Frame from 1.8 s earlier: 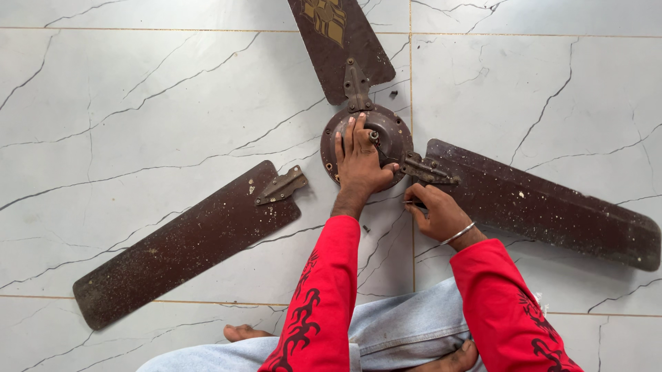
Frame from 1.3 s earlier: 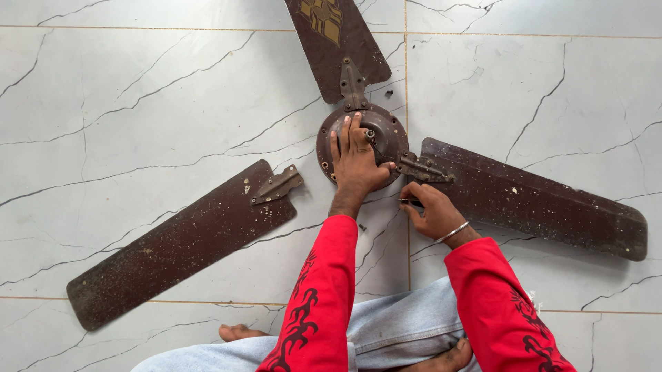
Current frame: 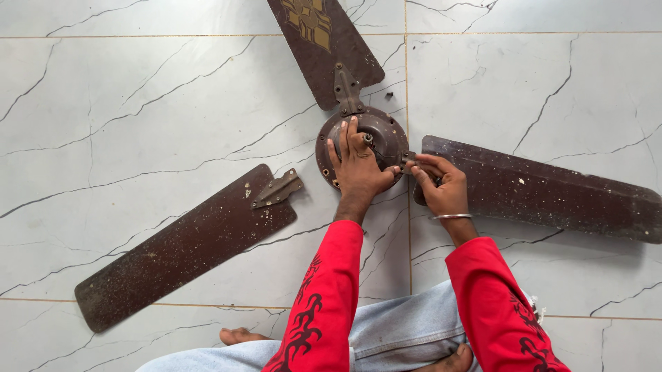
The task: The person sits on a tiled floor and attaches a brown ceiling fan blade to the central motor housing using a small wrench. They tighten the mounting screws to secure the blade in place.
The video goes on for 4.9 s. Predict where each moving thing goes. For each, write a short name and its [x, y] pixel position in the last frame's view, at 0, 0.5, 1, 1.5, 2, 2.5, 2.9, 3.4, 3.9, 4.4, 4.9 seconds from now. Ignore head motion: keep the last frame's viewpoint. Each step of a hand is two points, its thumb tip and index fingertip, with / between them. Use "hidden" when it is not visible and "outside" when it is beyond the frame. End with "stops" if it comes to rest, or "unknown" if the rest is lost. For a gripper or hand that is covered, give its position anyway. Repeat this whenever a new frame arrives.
small metal wrench: [408, 172] [403, 170] [402, 171] [402, 170] [401, 168] [419, 153] [408, 160] [403, 163] [408, 155] stops
right hand: [416, 169]/[417, 158] [408, 172]/[403, 162] [402, 172]/[400, 164] [406, 171]/[400, 162] [405, 171]/[400, 160] [428, 156]/[425, 146] [418, 155]/[413, 149] [404, 168]/[402, 162] [403, 167]/[403, 161] [405, 170]/[400, 161] [401, 166]/[400, 160]

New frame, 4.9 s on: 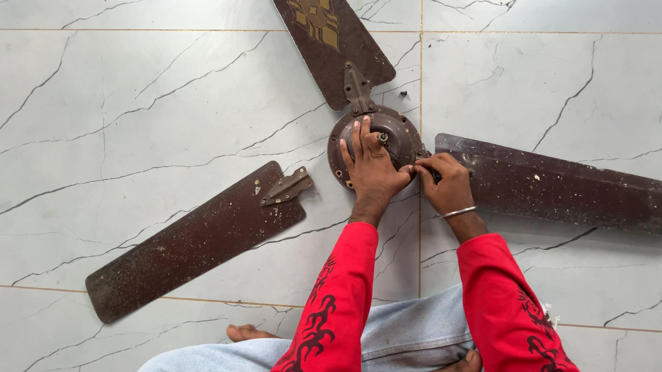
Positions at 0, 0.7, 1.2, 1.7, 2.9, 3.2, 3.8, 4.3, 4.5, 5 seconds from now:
right hand: [419, 167]/[418, 161] [422, 168]/[418, 160] [420, 169]/[415, 159] [421, 167]/[417, 161] [423, 167]/[419, 161] [418, 167]/[418, 159] [421, 166]/[418, 161] [423, 166]/[420, 157] [421, 165]/[422, 159] [428, 164]/[428, 152]

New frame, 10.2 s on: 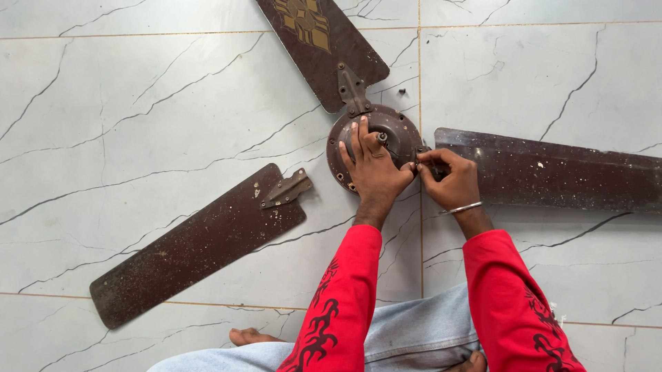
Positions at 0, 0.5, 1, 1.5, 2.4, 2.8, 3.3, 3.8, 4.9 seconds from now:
small metal wrench: [424, 148] [427, 147] [428, 147] [425, 154] [440, 153] [437, 154] [431, 154] stops
right hand: [421, 164]/[420, 157] [422, 163]/[423, 155] [423, 163]/[424, 156] [427, 161]/[426, 156] [449, 146]/[455, 143] [447, 151]/[452, 148] [443, 153]/[449, 151] [446, 153]/[453, 151] [441, 154]/[447, 153]

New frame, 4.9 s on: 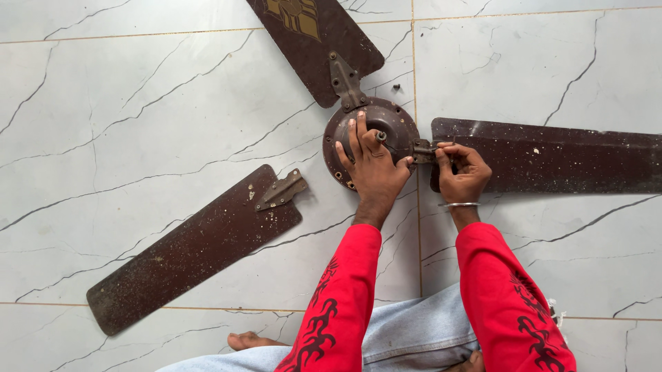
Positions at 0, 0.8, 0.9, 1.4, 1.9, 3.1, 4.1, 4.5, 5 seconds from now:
small metal wrench: [427, 150] [427, 149] [426, 149] [423, 150] [418, 148] [414, 146] [418, 142] stops
right hand: [439, 150]/[444, 149] [436, 151]/[441, 150] [436, 152]/[442, 149] [431, 151]/[435, 148] [424, 156]/[420, 154] [420, 156]/[415, 153] [412, 154]/[417, 148] stops

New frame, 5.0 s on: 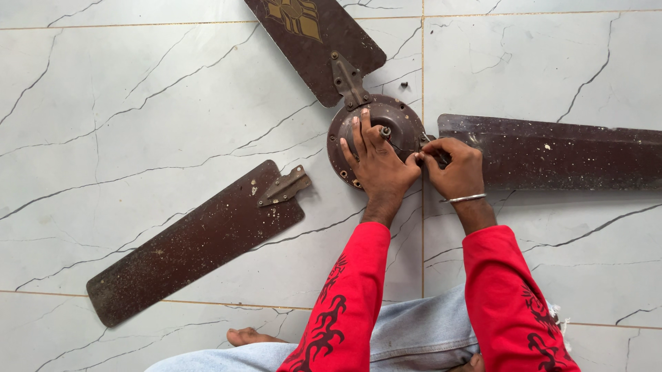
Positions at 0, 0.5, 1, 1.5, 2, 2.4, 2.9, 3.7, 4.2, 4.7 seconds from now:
small metal wrench: [427, 139] [427, 141] [428, 141] [420, 144] [426, 142] [455, 133] [441, 142] [440, 144] [431, 143] [469, 145]
right hand: [423, 153]/[426, 148] [424, 154]/[426, 146] [426, 155]/[427, 147] [426, 154]/[422, 148] [424, 155]/[424, 146] [448, 154]/[450, 125] [445, 138]/[451, 124] [433, 145]/[431, 128] [428, 143]/[436, 136] [490, 132]/[479, 130]

